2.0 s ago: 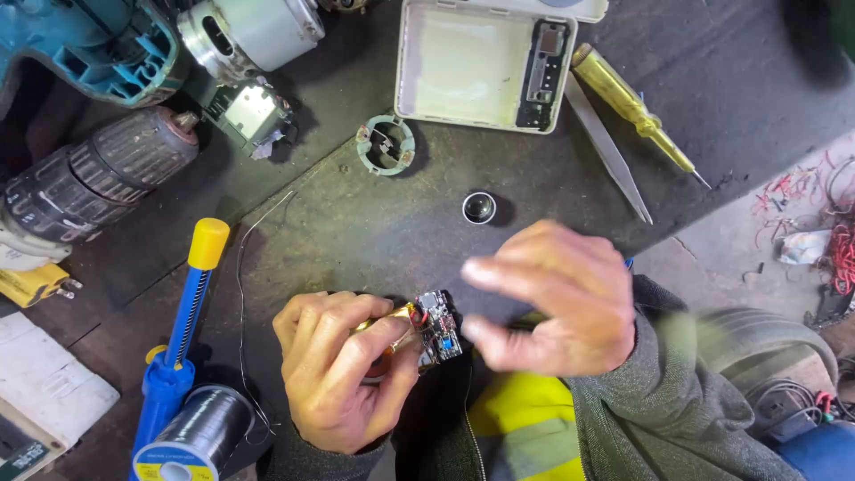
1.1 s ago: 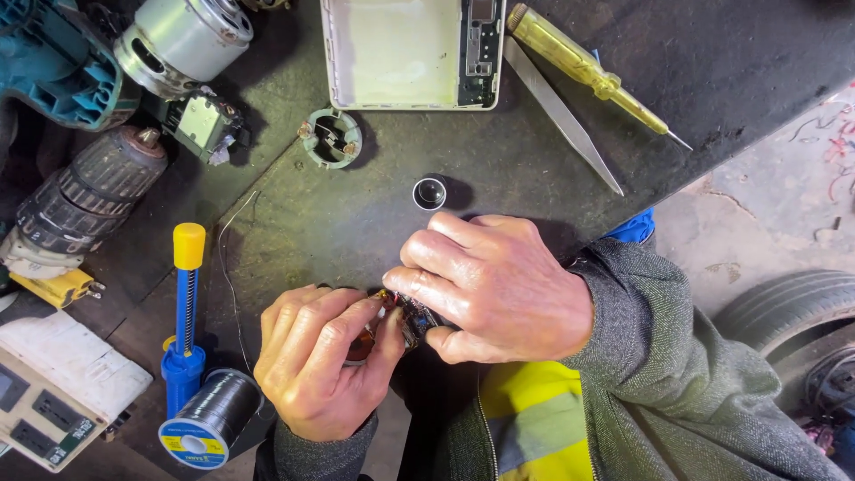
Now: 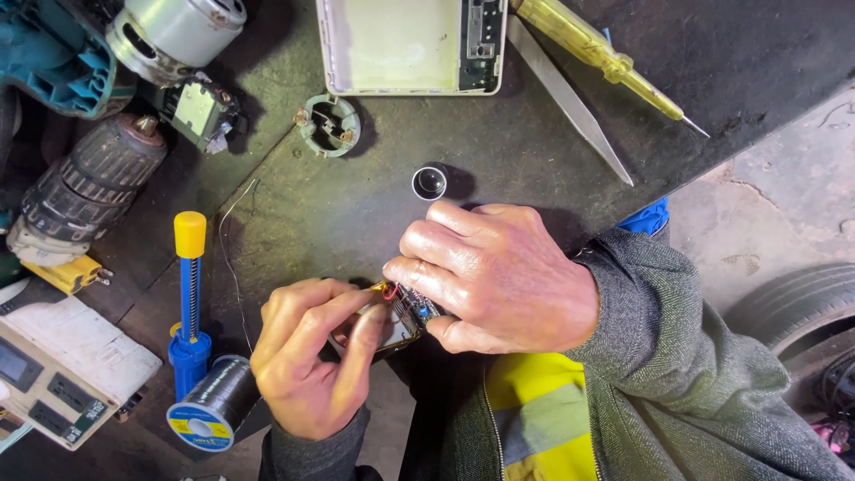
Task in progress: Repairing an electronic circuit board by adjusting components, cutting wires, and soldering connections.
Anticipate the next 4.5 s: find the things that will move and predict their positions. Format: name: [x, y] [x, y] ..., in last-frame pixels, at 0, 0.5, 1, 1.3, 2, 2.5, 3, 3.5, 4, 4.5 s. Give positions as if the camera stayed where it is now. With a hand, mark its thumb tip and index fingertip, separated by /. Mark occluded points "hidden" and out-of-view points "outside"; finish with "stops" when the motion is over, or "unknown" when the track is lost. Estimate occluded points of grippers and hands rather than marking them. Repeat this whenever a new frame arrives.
battery pack with circuit board and copper coil: [397, 321] [401, 318] [400, 316] [391, 316] [392, 318] [393, 320] [388, 323] [378, 326] stops
left hand: [376, 300]/[371, 292] [378, 293]/[381, 288] [379, 289]/[375, 292] [363, 335]/[354, 311] [382, 332]/[376, 297] [381, 331]/[383, 296] [409, 346]/[372, 298] [398, 345]/[359, 291] stops
right hand: [432, 304]/[410, 268] [431, 305]/[408, 267] [427, 309]/[400, 264] [426, 313]/[402, 269] [424, 313]/[399, 269] [420, 311]/[398, 271] [417, 314]/[398, 274] [412, 313]/[392, 294] [423, 330]/[389, 273] [426, 314]/[390, 276]

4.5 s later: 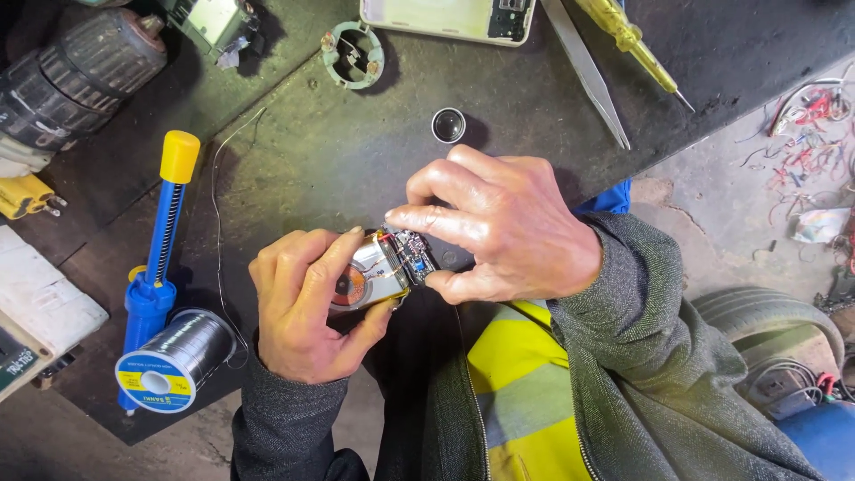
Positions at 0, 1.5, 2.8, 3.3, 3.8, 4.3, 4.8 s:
battery pack with circuit board and copper coil: [381, 269] [357, 293] [345, 281] stops
metal tweezers: [588, 71] [588, 71] [588, 71] [576, 51] [588, 60] [521, 277] [440, 299]
left hand: [392, 293]/[357, 236] [307, 271]/[307, 237] [373, 303]/[296, 243] [395, 276]/[294, 236] [406, 295]/[303, 242] [397, 284]/[304, 243] [401, 275]/[296, 239]
right hand: [425, 263]/[398, 215] [396, 254]/[393, 223] [570, 121]/[600, 96] [596, 105]/[604, 63] [609, 100]/[622, 92] [470, 293]/[491, 269] [410, 304]/[420, 287]

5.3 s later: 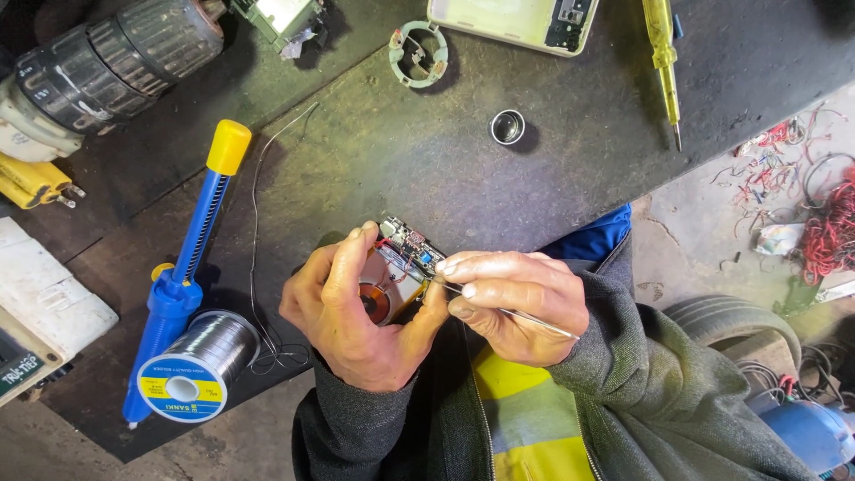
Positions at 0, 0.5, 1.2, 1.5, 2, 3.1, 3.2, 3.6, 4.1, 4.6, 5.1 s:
battery pack with circuit board and copper coil: [395, 271] [395, 270] [395, 270] [395, 270] [404, 268] [409, 265] [405, 259] [404, 260] [407, 261] [409, 265] [407, 258]
metal tweezers: [505, 309] [503, 308] [500, 310] [502, 312] [515, 293] [512, 299] [511, 299] [520, 291] [518, 294] [617, 167] [587, 127]
left hand: [435, 271]/[360, 234] [438, 267]/[361, 235] [436, 268]/[363, 235] [433, 268]/[364, 233] [436, 270]/[380, 243] [436, 279]/[403, 259] [435, 282]/[414, 269] [435, 287]/[406, 270] [433, 279]/[398, 271] [436, 270]/[395, 262] [435, 262]/[391, 257]
right hand: [457, 307]/[467, 291] [453, 307]/[464, 292] [453, 308]/[459, 296] [464, 312]/[461, 302] [467, 301]/[479, 283] [465, 310]/[469, 293] [466, 309]/[468, 292] [475, 309]/[482, 284] [470, 311]/[483, 289] [577, 173]/[584, 153] [524, 142]/[584, 100]

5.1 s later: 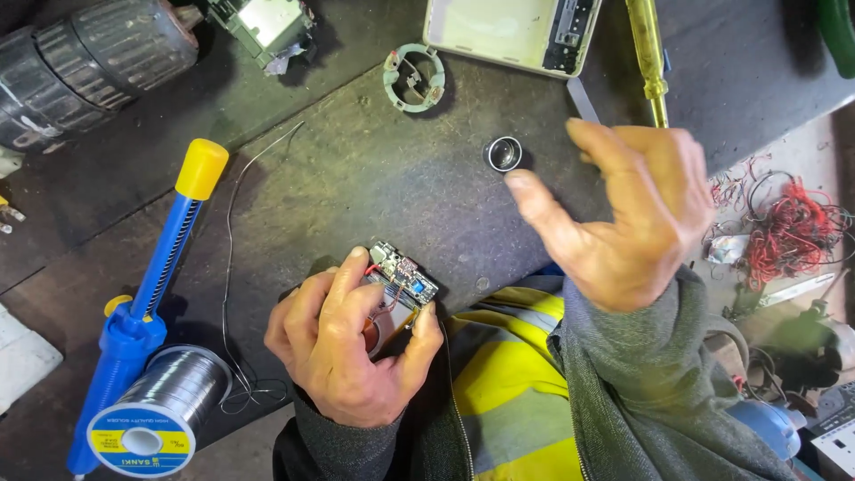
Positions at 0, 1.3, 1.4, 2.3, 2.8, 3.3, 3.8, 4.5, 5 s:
battery pack with circuit board and copper coil: [394, 293] [396, 286] [393, 280] [401, 307] stops
small round magnifier loupe: [504, 154] [441, 313] [423, 321] hidden hidden hidden hidden hidden hidden
left hand: [423, 297]/[377, 292] [421, 288]/[376, 285] [409, 298]/[378, 287] [429, 323]/[377, 317] [416, 335]/[379, 321] [378, 333]/[377, 317] [376, 330]/[376, 317] [374, 329]/[363, 301] unknown
right hand: [516, 174]/[573, 134] [420, 343]/[444, 299] [424, 325]/[432, 312] [443, 323]/[450, 311] [458, 315]/[453, 321] [458, 315]/[448, 320] [460, 309]/[455, 328] [466, 324]/[457, 329] [470, 329]/[457, 331]

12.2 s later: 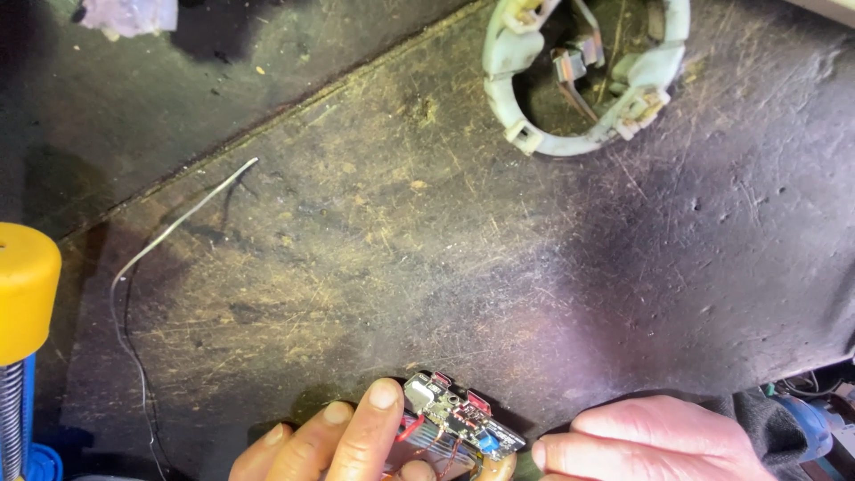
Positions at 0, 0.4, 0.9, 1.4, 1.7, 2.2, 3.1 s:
battery pack with circuit board and copper coil: [452, 428] [451, 441] outside outside outside outside outside
small round magnifier loupe: hidden [546, 446] [609, 339] stops
left hand: [408, 453]/[378, 398] outside/[423, 449] outside outside outside outside outside
right hand: outside/[549, 456] [510, 468]/[580, 400] [608, 441]/[757, 381] outside outside outside outside

